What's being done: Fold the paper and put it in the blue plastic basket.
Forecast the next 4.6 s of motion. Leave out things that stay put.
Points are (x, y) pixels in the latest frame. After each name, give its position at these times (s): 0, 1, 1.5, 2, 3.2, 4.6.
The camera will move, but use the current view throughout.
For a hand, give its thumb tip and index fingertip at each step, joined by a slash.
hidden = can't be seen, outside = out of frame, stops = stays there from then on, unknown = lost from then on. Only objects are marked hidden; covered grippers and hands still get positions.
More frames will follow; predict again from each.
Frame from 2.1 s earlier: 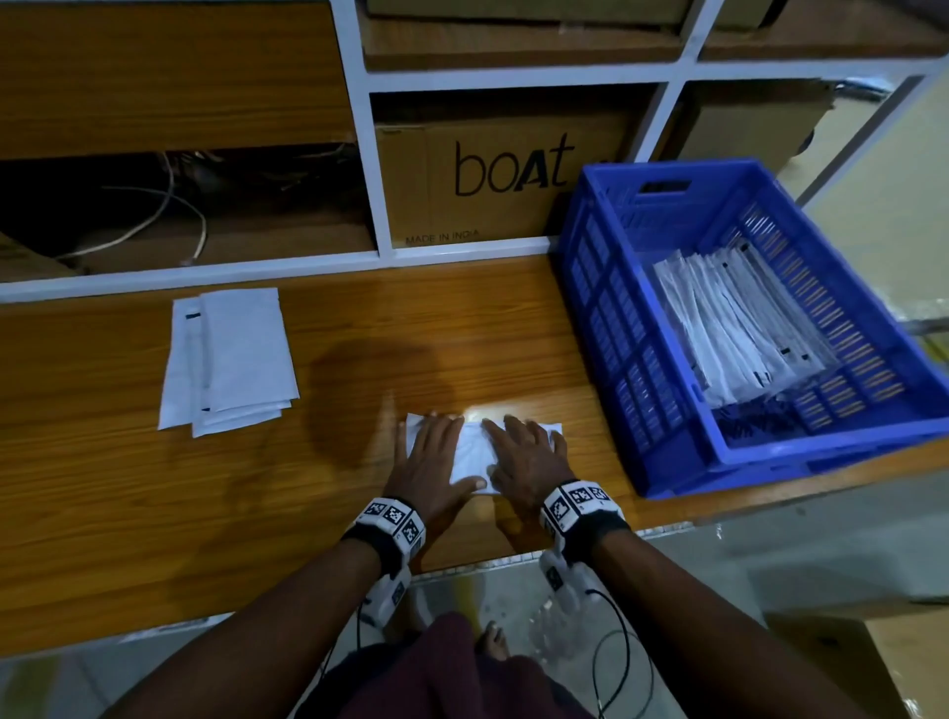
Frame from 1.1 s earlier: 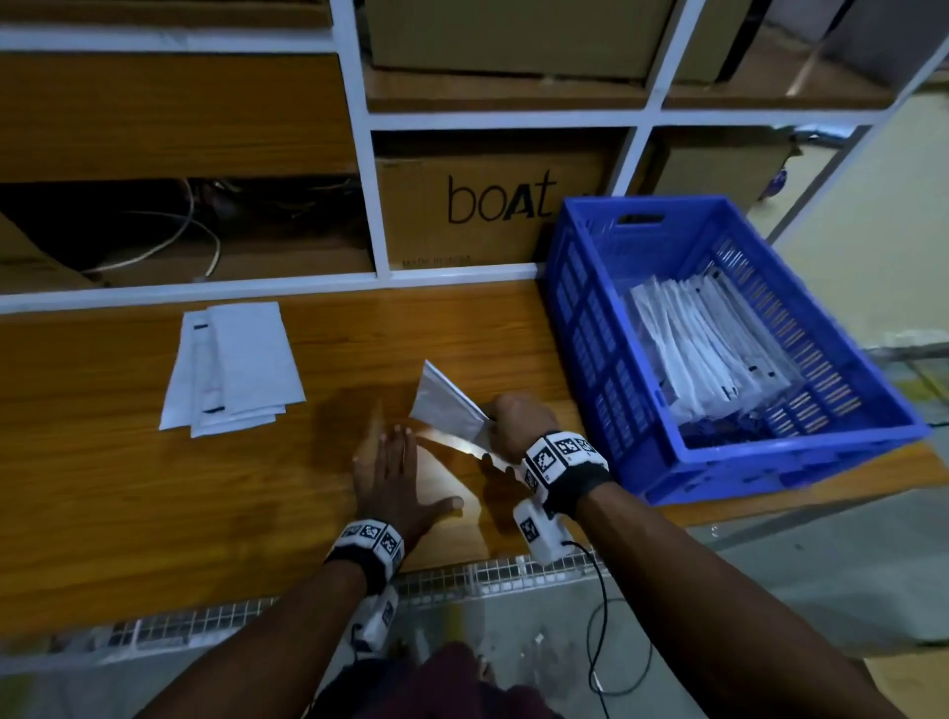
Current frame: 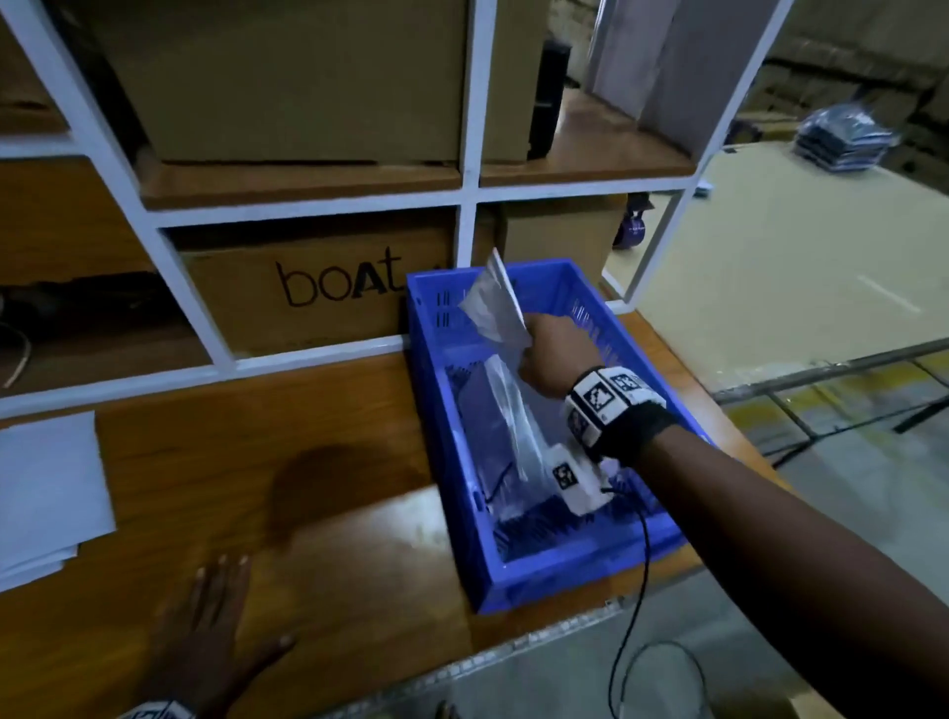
white paper envelope: (501, 314) (485, 437) (478, 439) (476, 441) (483, 446) hidden
left hand: (306, 639)/(247, 572) (294, 627)/(244, 559) (293, 626)/(243, 559) (291, 628)/(242, 562) (292, 627)/(242, 560) (172, 590)/(186, 543)
right hand: (525, 356)/(521, 342) (461, 420)/(457, 409) (482, 489)/(458, 432) (475, 483)/(456, 431) (457, 476)/(447, 414) (185, 580)/(196, 520)

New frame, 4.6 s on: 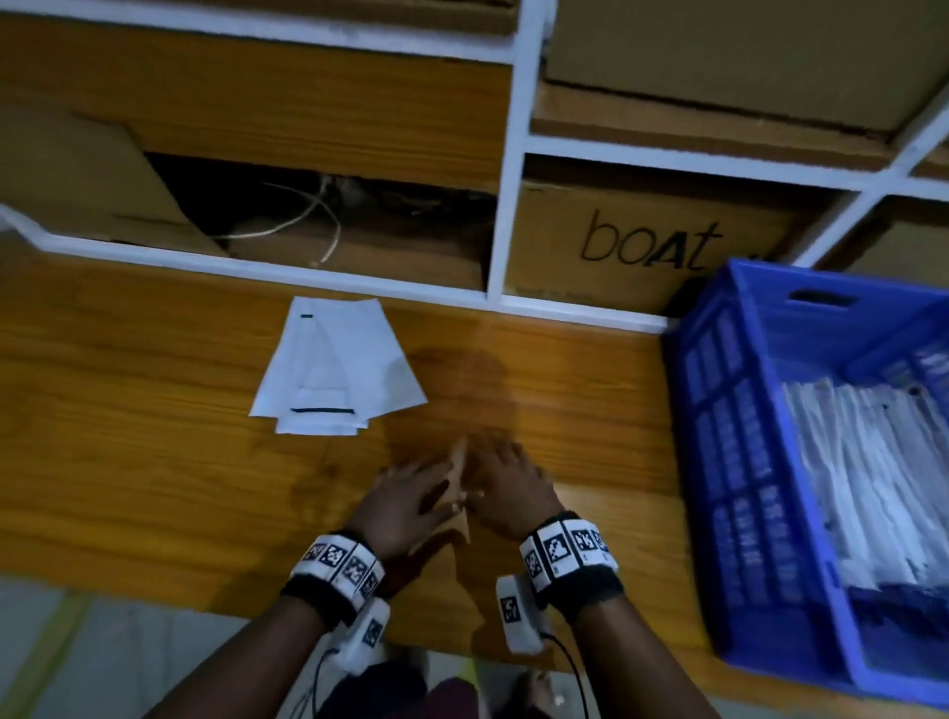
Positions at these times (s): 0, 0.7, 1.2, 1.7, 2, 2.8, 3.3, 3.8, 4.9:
white paper envelope: (371, 357) (370, 349) (398, 367) (497, 483) (509, 517) stops
left hand: (463, 503)/(458, 457) (338, 365)/(356, 322) (361, 382)/(384, 338) (466, 501)/(503, 447) (496, 555)/(507, 491) (492, 525)/(501, 479) (494, 527)/(502, 479) (498, 519)/(494, 472) (494, 527)/(498, 480)
right hand: (460, 493)/(469, 440) (333, 376)/(361, 345) (371, 389)/(372, 352) (506, 522)/(507, 474) (513, 538)/(519, 496) (510, 532)/(522, 489) (509, 530)/(523, 489) (523, 536)/(545, 496) (505, 536)/(523, 492)

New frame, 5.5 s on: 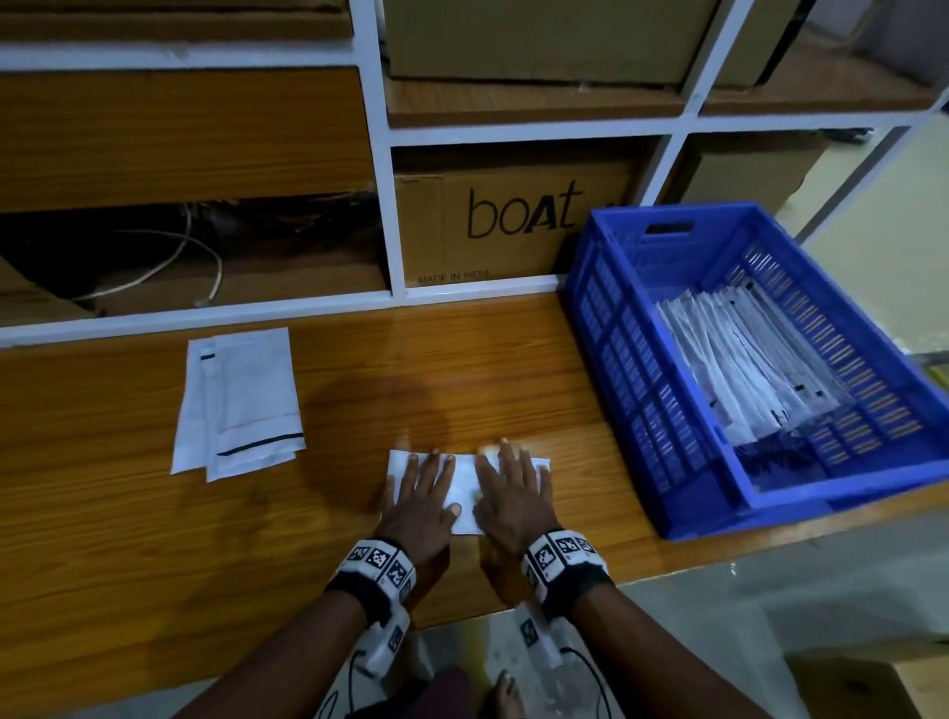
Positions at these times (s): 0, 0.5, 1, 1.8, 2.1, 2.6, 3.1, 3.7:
white paper envelope: (467, 492) (471, 495) (484, 450) (487, 488) stops
left hand: (457, 502)/(447, 454) (447, 485)/(444, 441) (440, 471)/(454, 459) (482, 502)/(477, 457) (488, 491)/(477, 456) (488, 495)/(477, 454) (479, 493)/(474, 451) (478, 501)/(472, 456)
right hand: (478, 496)/(480, 451) (494, 475)/(479, 454) (509, 483)/(493, 448) (490, 498)/(489, 458) (490, 495)/(489, 456) (501, 499)/(511, 457) (496, 493)/(506, 450) (483, 500)/(485, 457)

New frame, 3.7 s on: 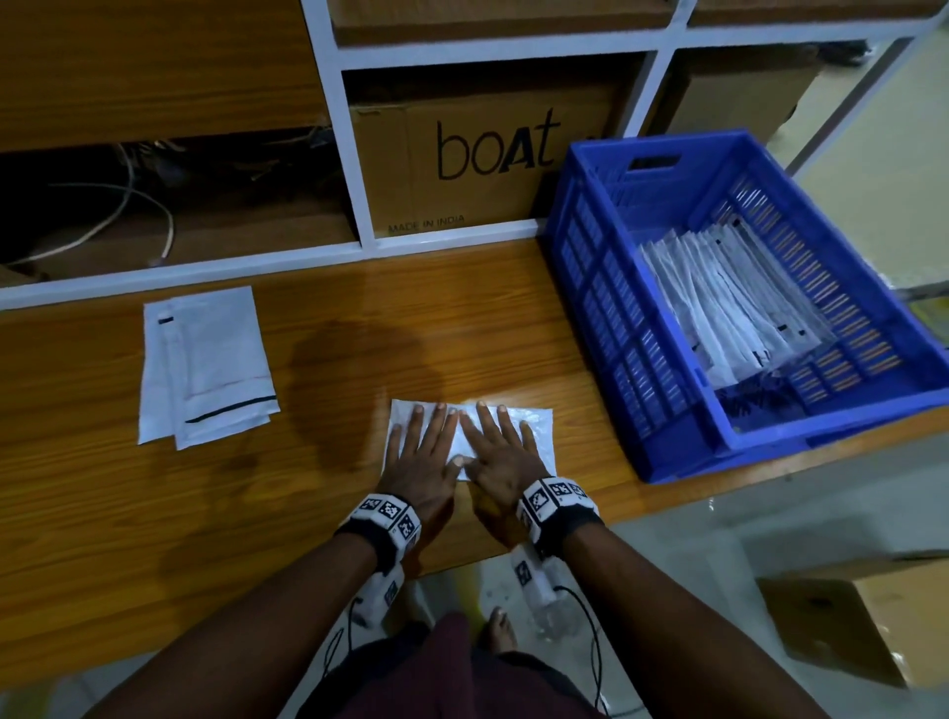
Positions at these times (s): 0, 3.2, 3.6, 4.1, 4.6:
white paper envelope: (469, 440) (673, 240) (634, 299) (624, 321) (633, 320)
left hand: (460, 455)/(452, 411) (489, 442)/(421, 410) stops
right hand: (465, 454)/(466, 411) (687, 257)/(680, 253) (644, 313)/(647, 283) (631, 372)/(603, 322) (630, 354)/(614, 316)

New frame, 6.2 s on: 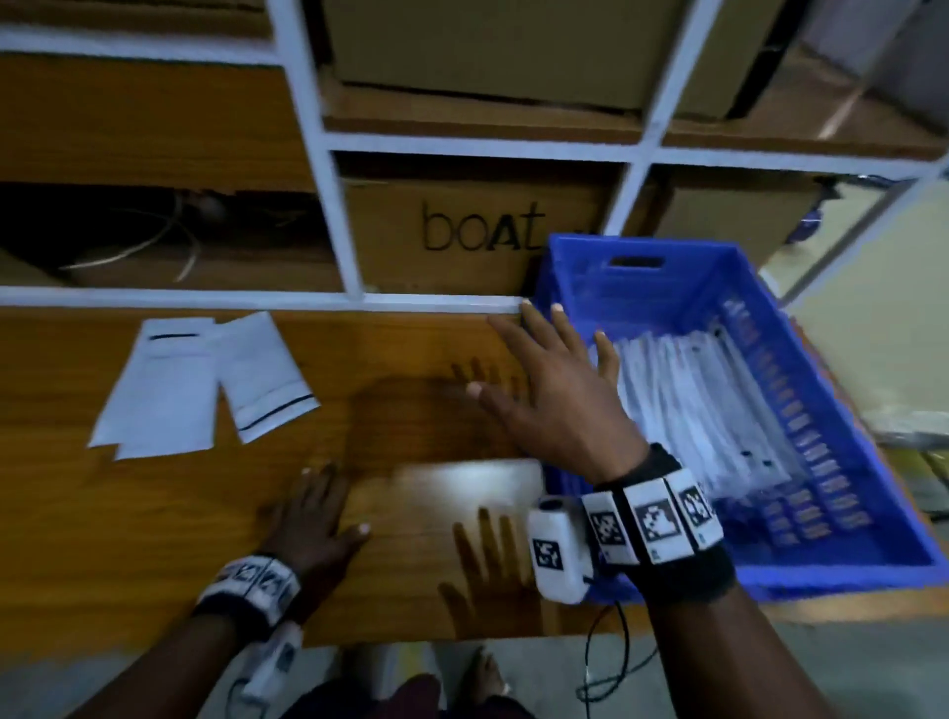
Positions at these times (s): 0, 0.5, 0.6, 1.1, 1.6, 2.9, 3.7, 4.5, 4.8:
white paper envelope with black stripe: (262, 375) (262, 375) (251, 374) (269, 374) (288, 388) (404, 528) stops
left hand: (372, 523)/(348, 471) (233, 453)/(246, 418) (206, 431)/(222, 401) (212, 373)/(221, 338) (244, 407)/(259, 353) (379, 535)/(384, 489) (382, 535)/(385, 488) (371, 535)/(375, 487) (376, 536)/(376, 487)
right hand: (473, 381)/(494, 311) (250, 453)/(277, 403) (231, 439)/(262, 393) (213, 395)/(247, 363) (264, 408)/(258, 379) (386, 538)/(395, 493) (386, 538)/(399, 493) (394, 546)/(410, 500) (379, 541)/(387, 498)

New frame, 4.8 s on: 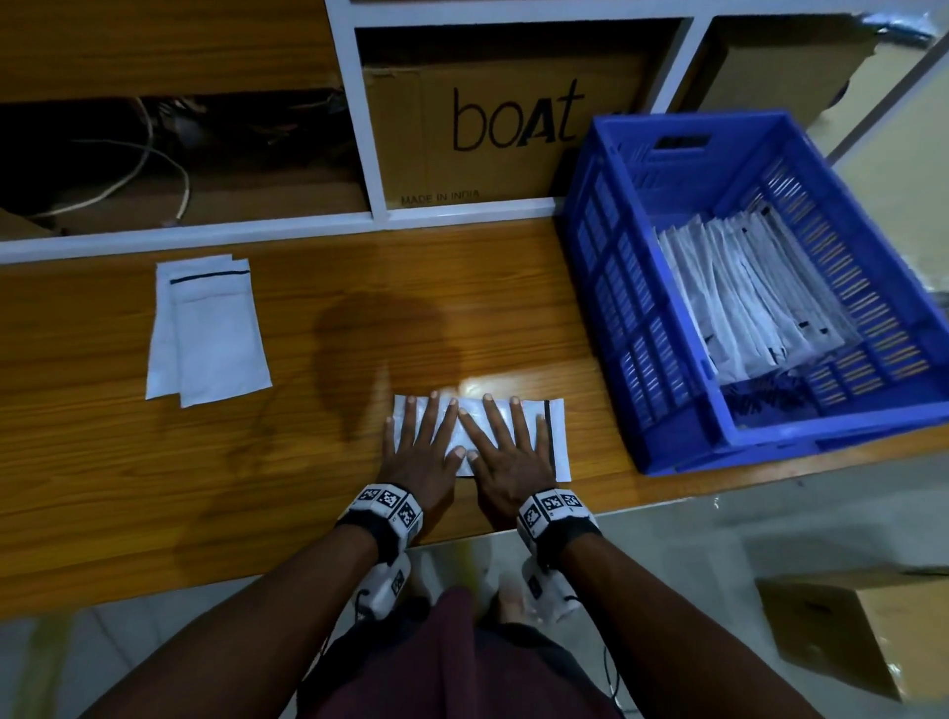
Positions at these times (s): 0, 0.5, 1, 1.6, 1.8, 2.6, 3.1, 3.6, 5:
white paper envelope with black stripe: (479, 437) (479, 437) (478, 436) (476, 425) (479, 396) (488, 442) (486, 442) (488, 444) (494, 442)
left hand: (461, 445)/(451, 401) (471, 446)/(456, 402) (468, 444)/(457, 402) (451, 416)/(454, 382) (451, 400)/(457, 382) (486, 451)/(481, 410) (481, 452)/(476, 410) (481, 455)/(474, 412) (472, 474)/(473, 432)
right hand: (470, 447)/(468, 408) (468, 446)/(466, 408) (482, 442)/(475, 402) (509, 414)/(497, 390) (497, 388)/(487, 366) (490, 451)/(491, 410) (492, 450)/(493, 412) (508, 453)/(509, 412) (490, 454)/(499, 397)

